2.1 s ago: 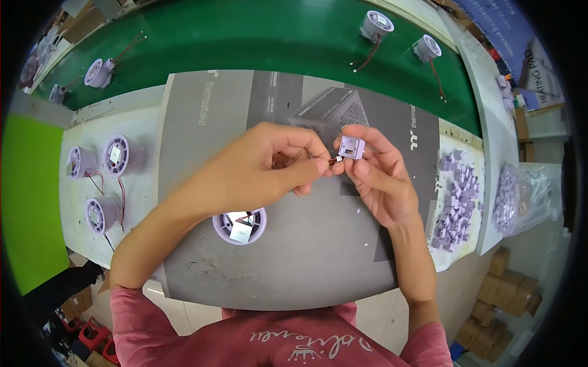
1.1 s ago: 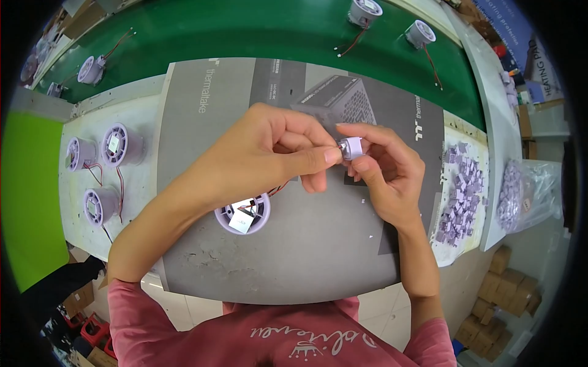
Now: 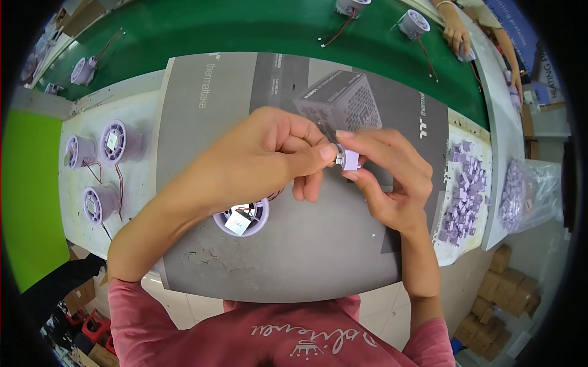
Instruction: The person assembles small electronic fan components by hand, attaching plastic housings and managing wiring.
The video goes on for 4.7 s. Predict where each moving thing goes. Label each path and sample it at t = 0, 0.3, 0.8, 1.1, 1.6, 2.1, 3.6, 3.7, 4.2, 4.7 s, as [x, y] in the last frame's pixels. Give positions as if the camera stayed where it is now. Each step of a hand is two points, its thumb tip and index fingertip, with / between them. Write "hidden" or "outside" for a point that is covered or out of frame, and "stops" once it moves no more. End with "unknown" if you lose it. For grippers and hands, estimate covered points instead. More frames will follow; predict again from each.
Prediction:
round purple fan with wires: [241, 213] [244, 215] [252, 222] [258, 233] [255, 229] [252, 224] [260, 204] [263, 209] [275, 216] [279, 218]
small square purple housing: [348, 160] [351, 148] [347, 148] [345, 156] [344, 159] [343, 151] [288, 205] [285, 204] [315, 212] [320, 215]
left hand: [337, 154]/[323, 169] [340, 143]/[331, 153] [342, 141]/[332, 155] [333, 154]/[325, 152] [331, 158]/[326, 151] [322, 149]/[314, 155] [246, 226]/[256, 183] [252, 227]/[262, 184] [290, 248]/[283, 183] [295, 251]/[291, 181]
right hand: [342, 167]/[342, 136] [343, 160]/[347, 125] [341, 159]/[349, 126] [341, 168]/[338, 138] [342, 171]/[332, 143] [338, 164]/[340, 132] [302, 215]/[293, 198] [295, 213]/[283, 194] [313, 225]/[315, 203] [315, 226]/[314, 214]

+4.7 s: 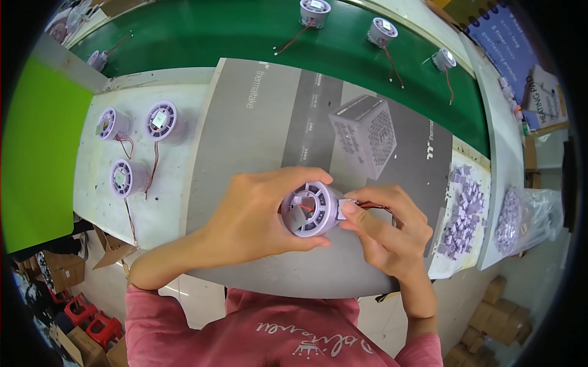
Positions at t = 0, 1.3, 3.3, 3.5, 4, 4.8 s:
round purple fan with wires: [310, 209] [307, 206] [369, 19] [152, 10] [155, 24] [155, 24]
round purple fan with wires: [314, 12] [314, 12] [314, 12] [314, 12] outside [308, 197]
small square purple housing: [345, 209] [327, 200] [266, 67] [159, 34] [162, 30] [176, 15]
left hand: [319, 241]/[325, 178] [314, 232]/[324, 181] [218, 101]/[228, 49] [147, 59]/[148, 31] [242, 30]/[262, 5] [279, 187]/[271, 161]
right hand: [339, 220]/[343, 206] [339, 216]/[335, 205] [420, 222]/[427, 206] [442, 226]/[448, 212] [452, 227]/[459, 215] [476, 221]/[481, 189]

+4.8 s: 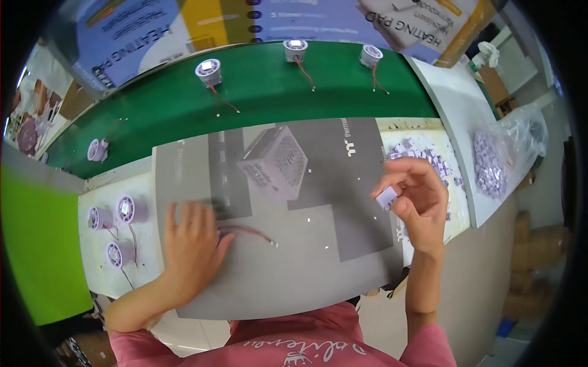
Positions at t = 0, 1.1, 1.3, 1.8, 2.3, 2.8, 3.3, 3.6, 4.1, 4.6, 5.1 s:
round purple fan with wires: [213, 237] [202, 229] [197, 226] [198, 228] [193, 226] [187, 224] [181, 221] [200, 232] [215, 238] [203, 217] [189, 214]
small square purple housing: [387, 197] [292, 169] [282, 174] [272, 173] [264, 176] [264, 180] [264, 186] [258, 199] [248, 222] [245, 212] [237, 212]
left hand: [225, 233]/[209, 216] [264, 197]/[265, 202] [261, 183]/[263, 189] [267, 186]/[271, 195] [267, 186]/[271, 195] [266, 186]/[272, 195] [265, 187]/[266, 192] [255, 211]/[247, 209] [233, 269]/[227, 228] [236, 243]/[228, 200] [239, 243]/[233, 195]
right hand: [392, 202]/[387, 167] [294, 185]/[288, 159] [288, 186]/[281, 163] [282, 191]/[280, 156] [281, 194]/[285, 177] [282, 195]/[277, 165] [276, 195]/[269, 173] [278, 208]/[266, 191] [267, 227]/[253, 215] [256, 220]/[241, 199] [258, 220]/[238, 202]

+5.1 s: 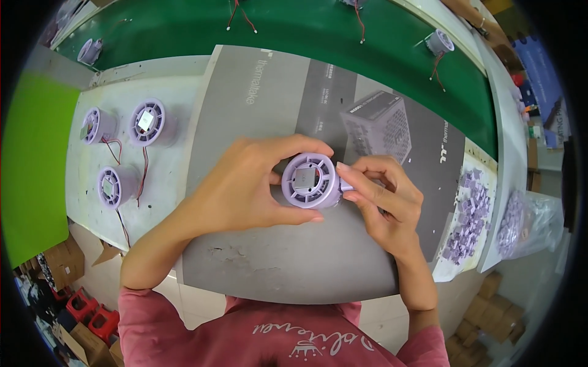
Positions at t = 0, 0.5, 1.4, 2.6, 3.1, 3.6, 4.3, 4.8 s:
round purple fan with wires: [310, 181] [305, 180] [124, 23] stops
round purple fan with wires: outside outside outside [268, 190] [314, 227] [313, 222] [312, 214] [342, 216]
small square purple housing: [346, 184] [343, 179] [140, 15] stops
small square purple housing: hidden hidden hidden [553, 250] [465, 166] [427, 168] [411, 185] [387, 183]
left hand: [312, 217]/[327, 151] [313, 212]/[325, 151] [170, 6]/outside [324, 189]/[334, 179] [357, 163]/[347, 165] [364, 169]/[353, 172] [369, 180]/[361, 187] [328, 187]/[334, 146]
right hand: [341, 192]/[339, 167] [338, 193]/[336, 162] [456, 200]/[462, 197] [470, 201]/[463, 164] [411, 156]/[394, 132] [381, 173]/[391, 141] [377, 181]/[382, 153] [363, 192]/[372, 168]

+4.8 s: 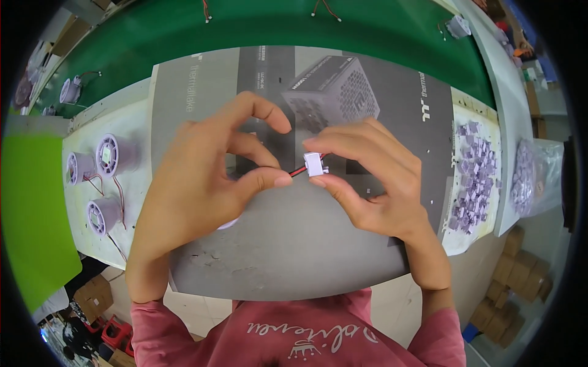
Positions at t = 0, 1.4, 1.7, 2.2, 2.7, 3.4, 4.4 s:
round purple fan with wires: [226, 220] [280, 154] [283, 148] [223, 99] [81, 56] hidden hidden
small square purple housing: [315, 164] [328, 149] [325, 146] [279, 87] [84, 44] hidden hidden
left hand: [276, 179]/[272, 133] [279, 189]/[290, 128] [281, 185]/[296, 124] [260, 133]/[252, 71] [111, 74]/[104, 54] [152, 18]/[148, 3] [295, 189]/[301, 183]
right hand: [320, 175]/[316, 147] [318, 164]/[309, 132] [321, 157]/[312, 128] [338, 146]/[326, 99] [464, 164]/[472, 148] [457, 177]/[460, 160] [437, 194]/[430, 126]

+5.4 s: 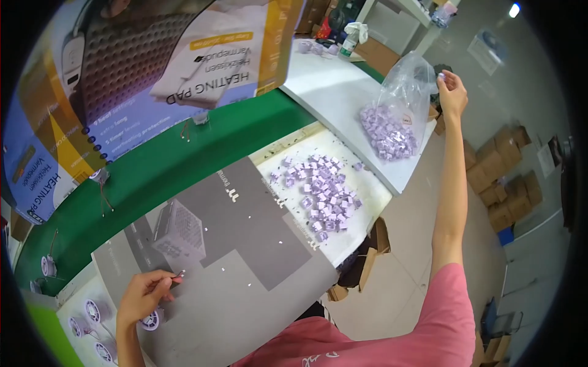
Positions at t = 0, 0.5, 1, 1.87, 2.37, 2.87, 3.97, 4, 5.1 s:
round purple fan with wires: [100, 175] [100, 175] [82, 190] [89, 223] hidden hidden hidden hidden hidden
small square purple housing: hidden hidden hidden hidden [220, 221] [162, 244] [171, 223] [171, 222] [171, 236]
left hand: [170, 279]/[177, 284] [75, 210]/[71, 189] [85, 192]/[85, 170] [129, 207]/[103, 191] [146, 288]/[134, 270] [159, 263]/[161, 260] [155, 235]/[166, 246] [155, 236]/[166, 247] [165, 245]/[166, 247]
right hand: [439, 76]/[444, 71] [418, 79]/[416, 78] [361, 182]/[354, 170] [321, 199]/[317, 194] [231, 224]/[210, 208] [163, 232]/[149, 239] [174, 227]/[163, 213] [174, 228]/[164, 212] [177, 242]/[165, 229]

